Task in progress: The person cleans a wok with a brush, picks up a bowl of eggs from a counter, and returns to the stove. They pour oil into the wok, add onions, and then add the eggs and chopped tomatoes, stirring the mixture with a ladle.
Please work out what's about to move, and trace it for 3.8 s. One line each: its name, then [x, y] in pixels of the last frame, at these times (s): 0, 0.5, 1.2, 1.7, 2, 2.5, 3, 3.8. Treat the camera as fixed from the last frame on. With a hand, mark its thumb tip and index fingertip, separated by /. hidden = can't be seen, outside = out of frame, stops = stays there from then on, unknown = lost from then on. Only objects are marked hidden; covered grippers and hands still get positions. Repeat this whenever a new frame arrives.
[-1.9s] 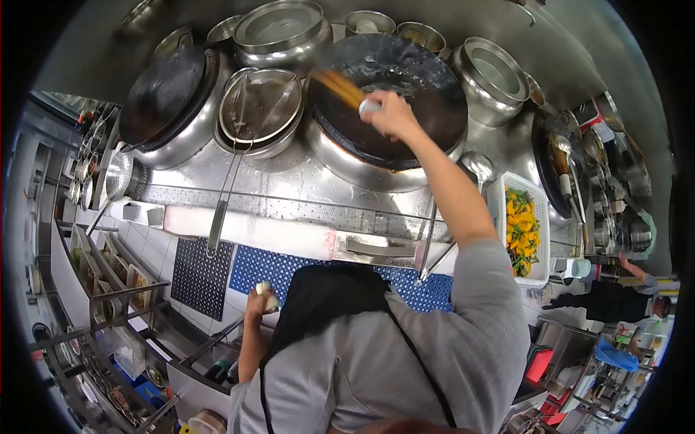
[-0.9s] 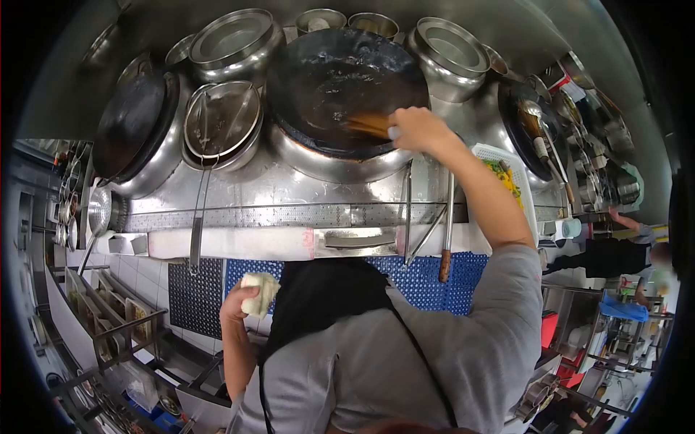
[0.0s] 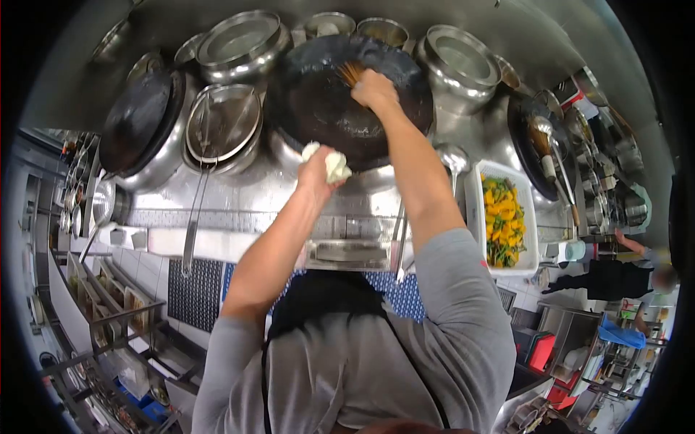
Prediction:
bamboo wok brush: [355, 78] [413, 124] [442, 151] [335, 154] [336, 151] [317, 186] [394, 241] [402, 44]
white folded cloth: [328, 163] [330, 160] [275, 152] [276, 147] [279, 163] [263, 222] [279, 170] [324, 161]
large black wok: [350, 100] [346, 103] [341, 103] [345, 94] [341, 91] [316, 110] [333, 103] [343, 102]
left hand: [331, 146]/[331, 149] [329, 139]/[334, 148] [284, 139]/[284, 142] [288, 136]/[283, 135] [290, 154]/[279, 144] [275, 218]/[256, 200] [285, 158]/[283, 158] [325, 145]/[327, 152]
right hand: [359, 92]/[366, 83] [434, 135]/[430, 120] [460, 166]/[458, 147] [339, 200]/[354, 169] [329, 214]/[352, 176] [319, 254]/[335, 215] [385, 278]/[408, 256] [399, 64]/[409, 57]

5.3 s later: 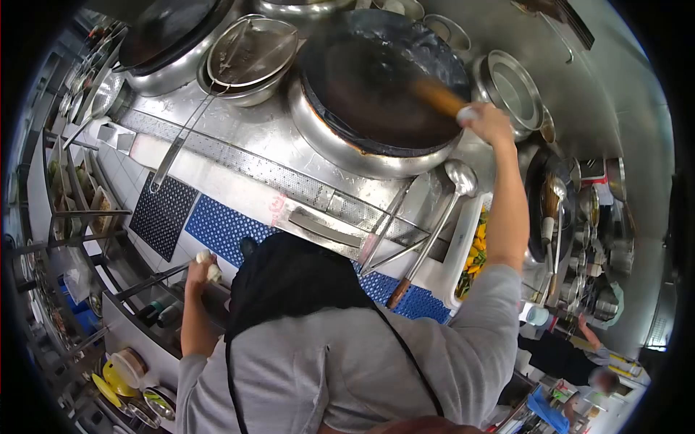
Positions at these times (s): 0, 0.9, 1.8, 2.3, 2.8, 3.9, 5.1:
bamboo wok brush: [447, 103] [361, 59] [185, 106] stops
white folded cloth: [208, 266] [164, 255] [151, 249] [168, 240] [170, 244] [130, 204] [125, 168]
wire mesh strainer with handle: [252, 51] [252, 51] [252, 51] [244, 44] outside [258, 43] [258, 43]
left hand: [213, 255]/[213, 259] [168, 254]/[166, 252] [153, 247]/[151, 244] [171, 241]/[166, 235] [173, 233]/[169, 231] [130, 202]/[130, 199] [122, 177]/[132, 165]
right hand: [464, 120]/[469, 105] [293, 81]/[309, 77] [156, 163]/[157, 137] [177, 142]/[172, 135] [371, 1]/[381, 1] [219, 141]/[240, 136] [136, 177]/[141, 168]

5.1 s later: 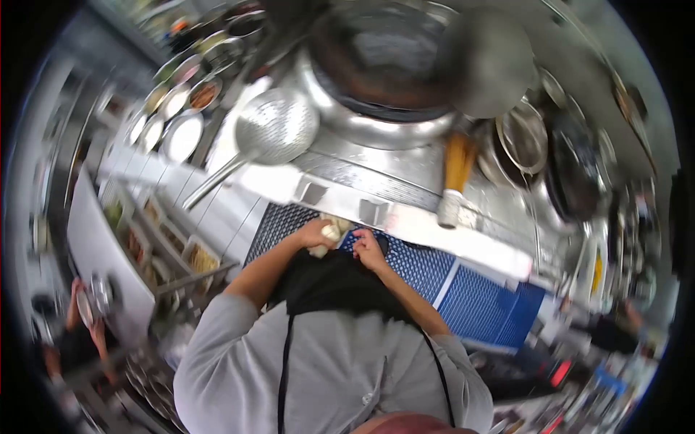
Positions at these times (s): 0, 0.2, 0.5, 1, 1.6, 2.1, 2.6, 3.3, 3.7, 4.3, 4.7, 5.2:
bamboo wok brush: [455, 179] [455, 179] [455, 179] [455, 179] [455, 179] [455, 179] [455, 179] [455, 179] [457, 188] [452, 201] [452, 201] hidden
white folded cloth: [327, 235] [328, 243] [313, 235] [336, 250] [369, 271] [384, 241] [337, 222] [309, 220] [336, 186] hidden hidden hidden
steel ladle with wooden handle: [576, 263] [576, 263] [576, 263] [576, 263] [583, 267] [543, 225] [436, 188] [425, 189] [425, 189] [425, 189] [425, 189] hidden
left hand: [332, 249]/[334, 231] [332, 246]/[342, 235] [316, 243]/[323, 236] [388, 250]/[383, 241] [378, 279]/[370, 275] [398, 241]/[395, 233] [344, 227]/[344, 212] [316, 220]/[310, 210] [347, 203]/[326, 166] [449, 204]/[457, 184] [520, 343]/[523, 342] [531, 381]/[533, 387]
right hand: [351, 246]/[353, 234] [347, 242]/[345, 235] [396, 282]/[395, 286] [553, 312]/[558, 313] [565, 298]/[565, 300] [511, 276]/[511, 270] [396, 218]/[399, 218] [449, 214]/[462, 201] [446, 221]/[464, 206] [469, 301]/[473, 301] [482, 346]/[481, 343] [501, 390]/[498, 389]

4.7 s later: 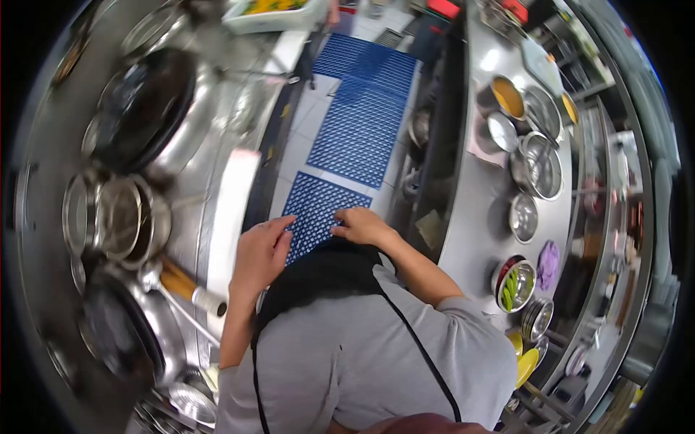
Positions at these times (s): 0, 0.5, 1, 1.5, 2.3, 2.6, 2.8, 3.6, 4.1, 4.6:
left hand: [288, 234]/[291, 220] [401, 128]/[417, 117] [439, 81]/[460, 88] [439, 65]/[457, 73] [433, 69]/[445, 77] [432, 68]/[440, 76] [434, 63]/[441, 69] [376, 88]/[367, 85] [371, 98]/[369, 99] [423, 73]/[416, 74]
right hand: [333, 232]/[337, 221] [421, 168]/[422, 166] [439, 129]/[434, 134] [432, 105]/[429, 112] [431, 100]/[425, 104] [432, 100]/[426, 104] [434, 103]/[429, 107] [492, 198]/[478, 205] stops

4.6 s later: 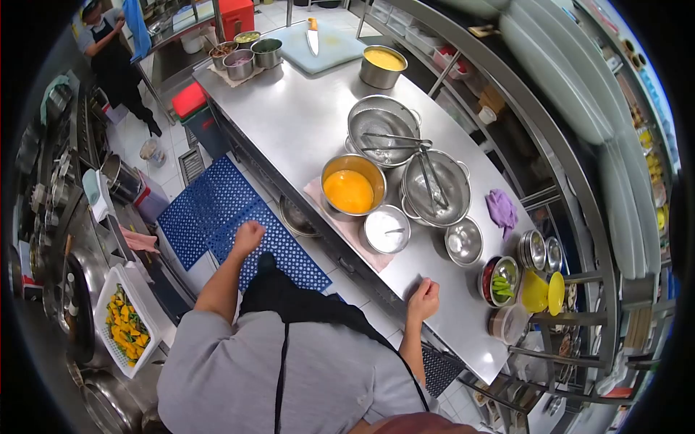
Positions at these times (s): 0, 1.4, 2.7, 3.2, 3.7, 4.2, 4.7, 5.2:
left hand: [263, 228]/[259, 235] [249, 103]/[249, 102] stops
right hand: [428, 279]/[425, 285] [416, 269]/[431, 279] [414, 275]/[429, 280] [423, 272]/[428, 283] [420, 268]/[425, 280] [423, 270]/[427, 279] stops

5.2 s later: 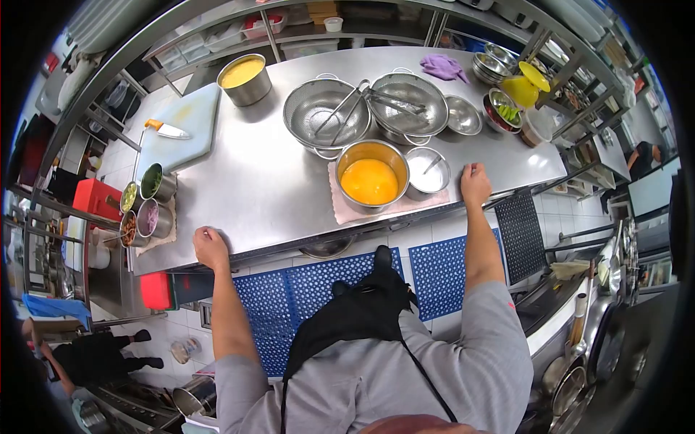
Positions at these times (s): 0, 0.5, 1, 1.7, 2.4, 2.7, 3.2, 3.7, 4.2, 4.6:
small empty steel bowl: [462, 116] [462, 116] [462, 116] [455, 108] [490, 62] stops
left hand: [208, 229]/[207, 230] [207, 229]/[206, 229] [204, 230]/[203, 230] [237, 214]/[230, 214] [237, 215]/[230, 218] [237, 215]/[231, 219] [245, 212]/[243, 214] stops
right hand: [469, 165]/[474, 168] [469, 165]/[474, 168] [468, 166]/[473, 168] [459, 116]/[457, 122] [499, 56]/[492, 61] [485, 76]/[479, 78] [463, 163]/[462, 168] [457, 169]/[459, 170] stops

